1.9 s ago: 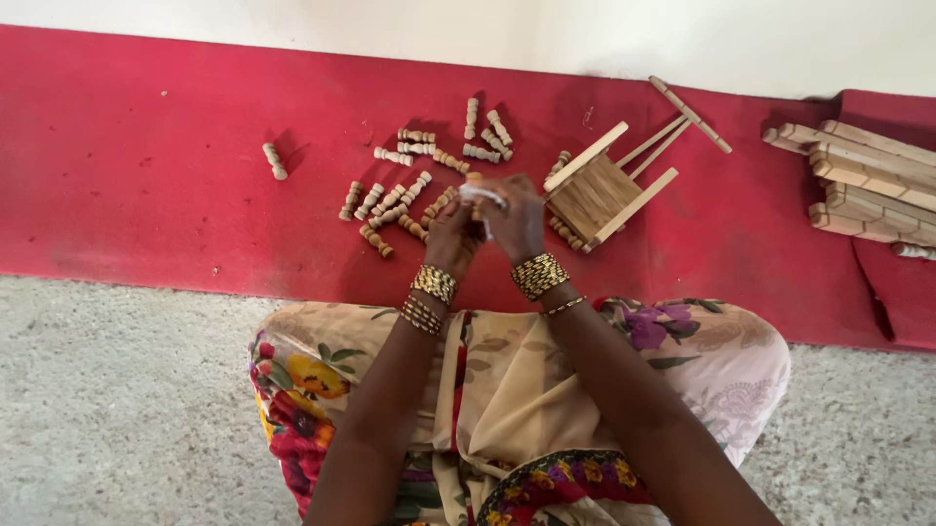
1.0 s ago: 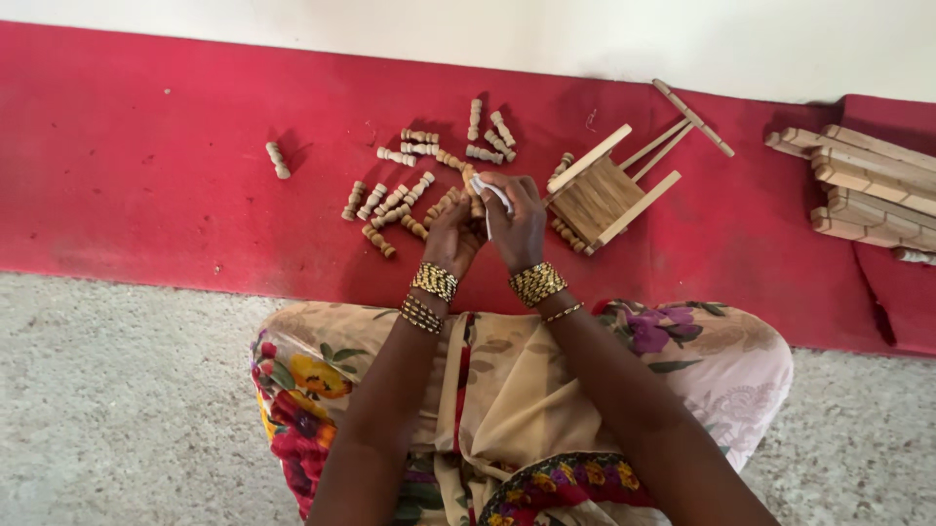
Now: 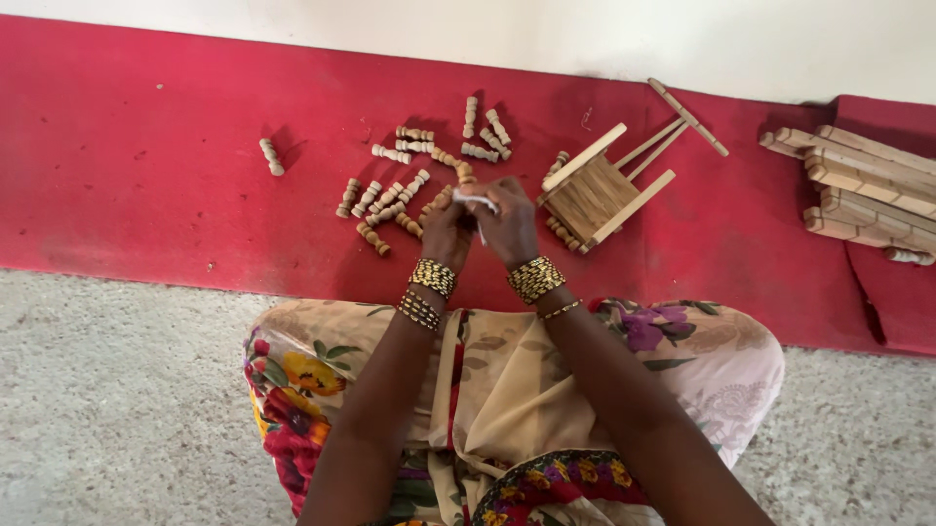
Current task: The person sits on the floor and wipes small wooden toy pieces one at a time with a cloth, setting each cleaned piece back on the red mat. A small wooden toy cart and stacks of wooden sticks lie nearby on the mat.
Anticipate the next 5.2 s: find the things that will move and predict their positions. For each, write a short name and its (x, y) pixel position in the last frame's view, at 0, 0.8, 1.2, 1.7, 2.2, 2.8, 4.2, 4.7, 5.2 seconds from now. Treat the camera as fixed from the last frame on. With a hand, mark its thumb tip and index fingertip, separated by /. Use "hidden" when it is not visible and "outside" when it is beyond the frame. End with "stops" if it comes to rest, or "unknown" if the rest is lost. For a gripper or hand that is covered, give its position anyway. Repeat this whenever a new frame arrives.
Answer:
small white cloth: (475, 202) (503, 195) (496, 200) (495, 189) (489, 193) (500, 187) (481, 201) (484, 185) (479, 198)
small turned wooden peg: (467, 181) (471, 190) (462, 185) (481, 192) (479, 207) (485, 205) (472, 192) (474, 203) (466, 192)
left hand: (462, 195)/(468, 189) (459, 192)/(460, 189) (467, 190)/(471, 183) (470, 198)/(482, 198) (469, 197)/(479, 203) (481, 211)/(480, 201) (480, 209)/(465, 197) (474, 205)/(473, 192) (460, 199)/(470, 195)
right hand: (469, 202)/(466, 189) (491, 185)/(490, 175) (486, 190)/(483, 182) (492, 187)/(499, 178) (482, 193)/(483, 185) (496, 187)/(500, 175) (475, 196)/(471, 184) (478, 181)/(477, 171) (470, 200)/(471, 188)

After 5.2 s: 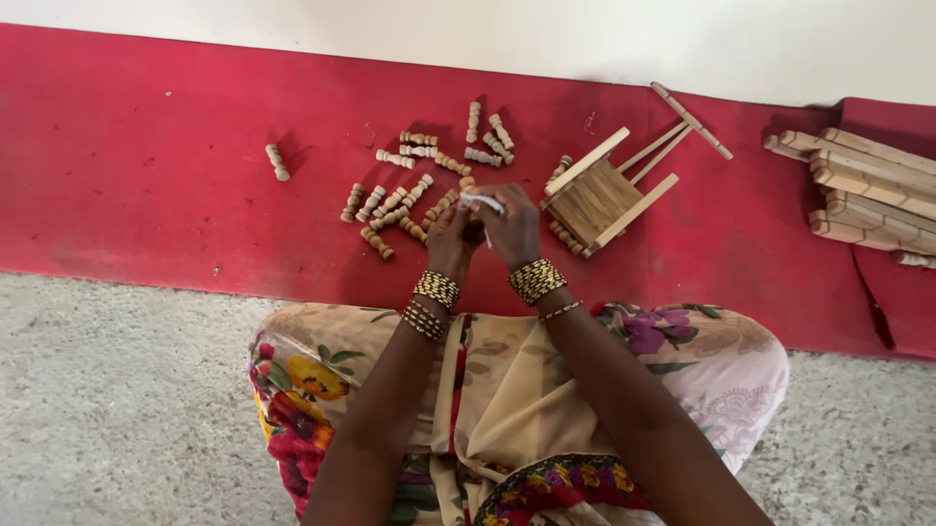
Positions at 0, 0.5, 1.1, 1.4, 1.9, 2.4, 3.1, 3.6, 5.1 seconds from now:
small white cloth: (483, 202) (491, 196) (495, 191) (491, 196) (486, 197) (491, 194) (497, 186) (502, 204) (481, 198)
small turned wooden peg: (469, 196) (483, 214) (485, 209) (481, 201) (484, 218) (477, 197) (478, 199) (486, 192) (474, 224)
left hand: (463, 203)/(474, 199) (475, 203)/(493, 207) (474, 205)/(485, 198) (472, 198)/(485, 199) (470, 202)/(484, 200) (466, 202)/(477, 196) (483, 202)/(486, 188) (485, 207)/(478, 180) (462, 211)/(475, 207)
right hand: (473, 204)/(474, 192) (484, 196)/(485, 186) (489, 188)/(490, 180) (482, 196)/(483, 185) (480, 193)/(482, 184) (487, 192)/(490, 185) (489, 185)/(493, 176) (487, 185)/(483, 199) (473, 197)/(474, 182)

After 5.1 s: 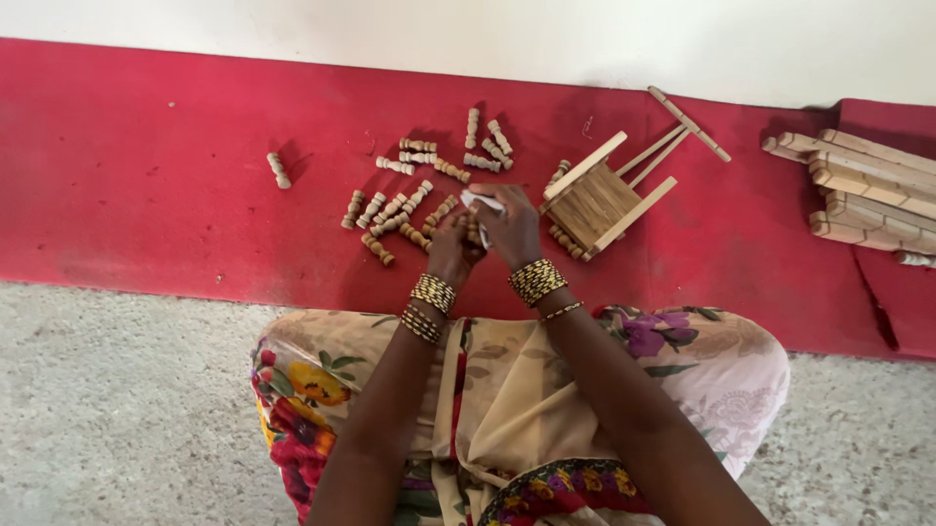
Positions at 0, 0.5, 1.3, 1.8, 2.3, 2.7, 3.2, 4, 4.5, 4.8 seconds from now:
small white cloth: (481, 203) (499, 203) (501, 201) (475, 173) (464, 191) (505, 220) (496, 195) (495, 203) (490, 201) (489, 192)
small turned wooden peg: (474, 229) (481, 220) (478, 213) (509, 138) stops
small turned wooden peg: (452, 171) (452, 171) (452, 171) (452, 171) (456, 177) (475, 213) (493, 220) (490, 223) (481, 219) (479, 210)
left hand: (463, 217)/(476, 213) (473, 212)/(484, 213) (473, 212)/(469, 201) (458, 215)/(456, 196) (454, 214)/(454, 203) (465, 208)/(478, 208) (486, 222)/(495, 212) (483, 223)/(491, 216) (475, 215)/(488, 219) (483, 215)/(490, 212)
right hand: (473, 202)/(474, 188) (492, 192)/(486, 189) (490, 193)/(496, 197) (465, 168)/(467, 154) (451, 187)/(444, 181) (491, 225)/(480, 222) (490, 198)/(500, 188) (491, 198)/(488, 189) (497, 201)/(487, 183) (490, 195)/(483, 171)

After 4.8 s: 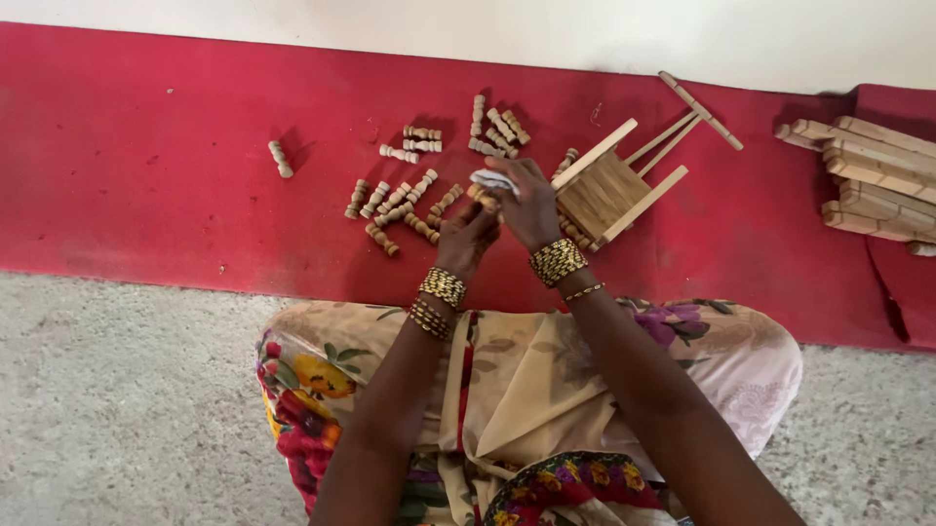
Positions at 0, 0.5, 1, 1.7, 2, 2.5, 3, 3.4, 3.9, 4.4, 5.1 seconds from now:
small white cloth: (494, 181) (500, 181) (504, 174) (475, 201) (486, 195) (492, 188) (482, 200) (487, 192) (488, 185) (490, 185) (475, 204)
small turned wooden peg: (484, 199) (497, 206) (498, 206) (469, 190) (480, 189) (484, 202) (467, 190) (477, 194) (480, 204) (486, 209) (464, 193)
left hand: (487, 204)/(495, 201) (487, 204)/(494, 190) (488, 210)/(497, 194) (464, 198)/(473, 192) (475, 204)/(484, 198) (479, 202)/(489, 195) (457, 197)/(470, 195) (466, 201)/(478, 199) (474, 200)/(485, 199) (475, 199)/(488, 200) (454, 195)/(463, 184)
right hand: (496, 183)/(488, 159) (507, 181)/(498, 163) (507, 167)/(504, 160) (476, 203)/(475, 188) (486, 201)/(480, 190) (487, 187)/(485, 175) (479, 199)/(470, 192) (488, 192)/(477, 181) (489, 185)/(484, 178) (487, 186)/(486, 177) (470, 207)/(469, 197)

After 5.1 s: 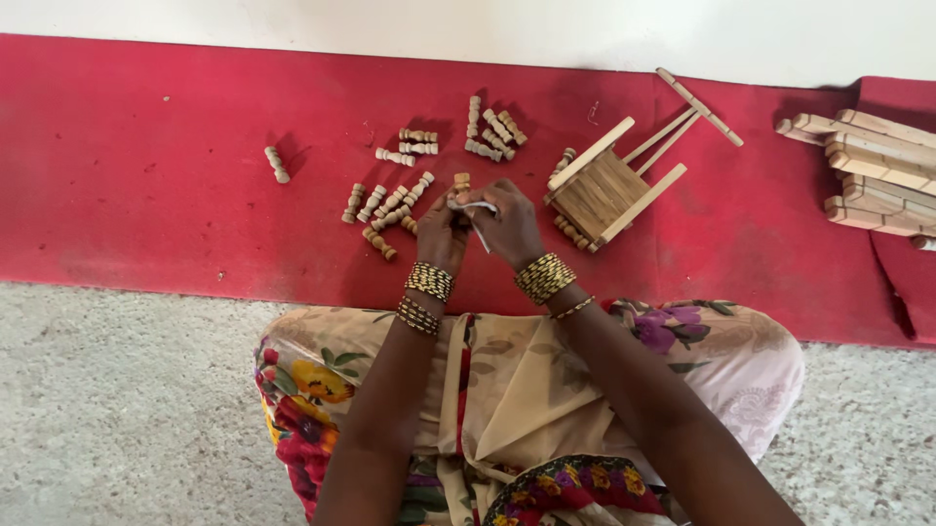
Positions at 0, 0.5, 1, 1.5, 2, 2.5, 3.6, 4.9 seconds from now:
small white cloth: (472, 206) (480, 203) (479, 205) (484, 197) (478, 203) (488, 181) (467, 207) (514, 183)
small turned wooden peg: (462, 194) (464, 191) (473, 197) (470, 193) (465, 196) (485, 200) (457, 198) (480, 180)
left hand: (452, 197)/(461, 186) (455, 196)/(467, 194) (464, 199)/(475, 194) (466, 202)/(477, 198) (457, 197)/(468, 196) (482, 203)/(499, 204) (450, 194)/(462, 193) (479, 192)/(485, 189)
right hand: (468, 208)/(467, 199) (479, 197)/(471, 191) (475, 204)/(474, 198) (482, 202)/(481, 192) (476, 203)/(472, 197) (489, 181)/(487, 176) (472, 209)/(459, 202) (505, 170)/(506, 154)

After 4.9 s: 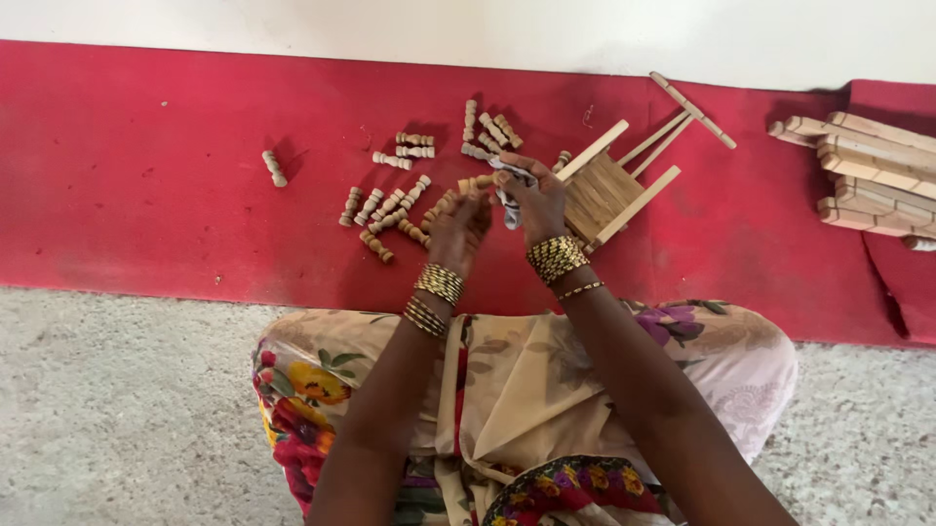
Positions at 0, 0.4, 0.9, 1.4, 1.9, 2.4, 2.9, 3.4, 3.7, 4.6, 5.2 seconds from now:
small white cloth: (510, 186) (483, 195) (473, 193) (480, 189) (487, 185) (490, 191) (484, 192) (479, 192) (485, 199) (499, 198) (483, 204)
small turned wooden peg: (477, 183) (464, 178) (473, 181) (477, 190) (482, 195) (475, 199) (462, 197) (473, 215) (476, 207) (480, 200) (456, 168)
left hand: (476, 195)/(481, 192) (456, 190)/(469, 187) (464, 196)/(474, 187) (479, 205)/(469, 195) (478, 203)/(481, 193) (473, 201)/(485, 199) (467, 203)/(478, 198) (461, 195)/(468, 192) (470, 200)/(482, 197) (478, 205)/(481, 192) (452, 190)/(464, 186)
right hand: (501, 173)/(502, 157) (484, 184)/(476, 175) (472, 196)/(471, 183) (476, 193)/(472, 183) (491, 176)/(487, 167) (490, 180)/(493, 173) (474, 199)/(476, 194) (474, 196)/(473, 187) (484, 192)/(479, 181) (491, 189)/(486, 175) (474, 199)/(477, 183)

